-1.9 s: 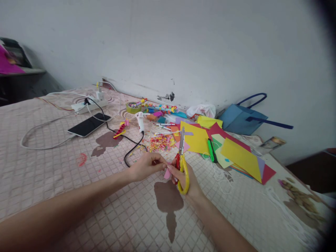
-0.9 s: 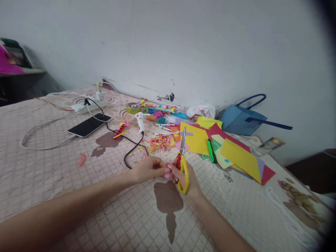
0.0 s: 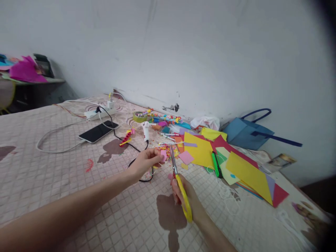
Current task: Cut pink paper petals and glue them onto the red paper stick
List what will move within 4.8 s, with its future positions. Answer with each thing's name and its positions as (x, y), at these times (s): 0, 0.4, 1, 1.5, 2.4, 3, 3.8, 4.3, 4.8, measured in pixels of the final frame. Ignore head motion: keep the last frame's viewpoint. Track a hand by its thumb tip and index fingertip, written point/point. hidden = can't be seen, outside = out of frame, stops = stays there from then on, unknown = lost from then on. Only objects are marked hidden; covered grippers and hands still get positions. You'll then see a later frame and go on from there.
right hand: (172, 181)/(173, 188) (169, 185)/(173, 191) (167, 185)/(173, 190) (167, 186)/(173, 190) (167, 185)/(173, 191) stops

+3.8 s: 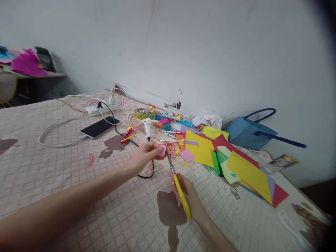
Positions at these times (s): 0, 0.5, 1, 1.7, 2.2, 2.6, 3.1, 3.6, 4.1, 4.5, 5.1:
scissors with yellow and red handles: (175, 176) (175, 176) (175, 176) (175, 176) (175, 176) (180, 172) (184, 169) (186, 169) (186, 169) (179, 174) (174, 177)
small pink paper piece: (162, 150) (161, 150) (161, 149) (161, 150) (161, 149) (163, 153) (171, 177) (171, 175) (171, 174) (164, 152) (161, 147)
left hand: (165, 149)/(162, 153) (165, 148)/(161, 152) (165, 148)/(160, 151) (164, 149)/(160, 152) (164, 149)/(160, 152) (166, 153)/(162, 156) (174, 179)/(169, 180) (175, 177)/(169, 179) (175, 176)/(170, 177) (167, 154)/(164, 155) (165, 149)/(161, 151)
right hand: (168, 182)/(174, 188) (168, 181)/(173, 188) (169, 180)/(173, 188) (169, 181)/(173, 189) (169, 181)/(175, 188) (176, 173)/(177, 184) (172, 179)/(177, 177) (175, 176)/(180, 176) (174, 175)/(178, 176) (173, 178)/(175, 184) (167, 184)/(172, 186)

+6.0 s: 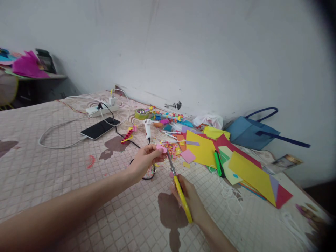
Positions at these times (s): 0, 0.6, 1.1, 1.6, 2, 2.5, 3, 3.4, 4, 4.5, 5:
left hand: (166, 151)/(162, 152) (165, 150)/(162, 152) (163, 147)/(161, 151) (164, 149)/(161, 151) (162, 146)/(160, 150) (160, 144)/(158, 148) (161, 145)/(159, 148) stops

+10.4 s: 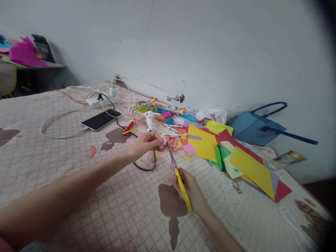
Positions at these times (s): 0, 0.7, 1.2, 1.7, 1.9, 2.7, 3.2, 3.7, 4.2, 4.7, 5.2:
small pink paper piece: (163, 143) (160, 144) (159, 145) (157, 147) stops
left hand: (165, 141)/(162, 144) (162, 142)/(159, 144) (162, 143)/(158, 145) (159, 146)/(156, 147) (159, 146)/(155, 147) (159, 146)/(155, 147) (159, 146)/(156, 147) (159, 146)/(156, 147) (159, 146)/(155, 147) (159, 146)/(155, 147) (162, 148)/(157, 149)

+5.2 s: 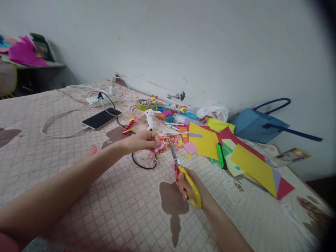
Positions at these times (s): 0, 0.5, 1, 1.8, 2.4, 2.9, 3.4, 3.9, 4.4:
scissors with yellow and red handles: (180, 167) (190, 162) (189, 161) (187, 161) (186, 162) (180, 167) stops
small pink paper piece: (159, 147) (170, 161) (174, 165) (175, 168) (174, 164) (167, 141) stops
left hand: (163, 146)/(158, 147) (173, 159)/(168, 161) (176, 165)/(171, 166) (179, 168)/(172, 170) (178, 164)/(171, 165) (169, 142)/(164, 145) stops
right hand: (177, 173)/(177, 180) (178, 168)/(181, 172) (176, 169)/(179, 170) (176, 169)/(180, 169) (178, 167)/(181, 171) (173, 174)/(178, 179) stops

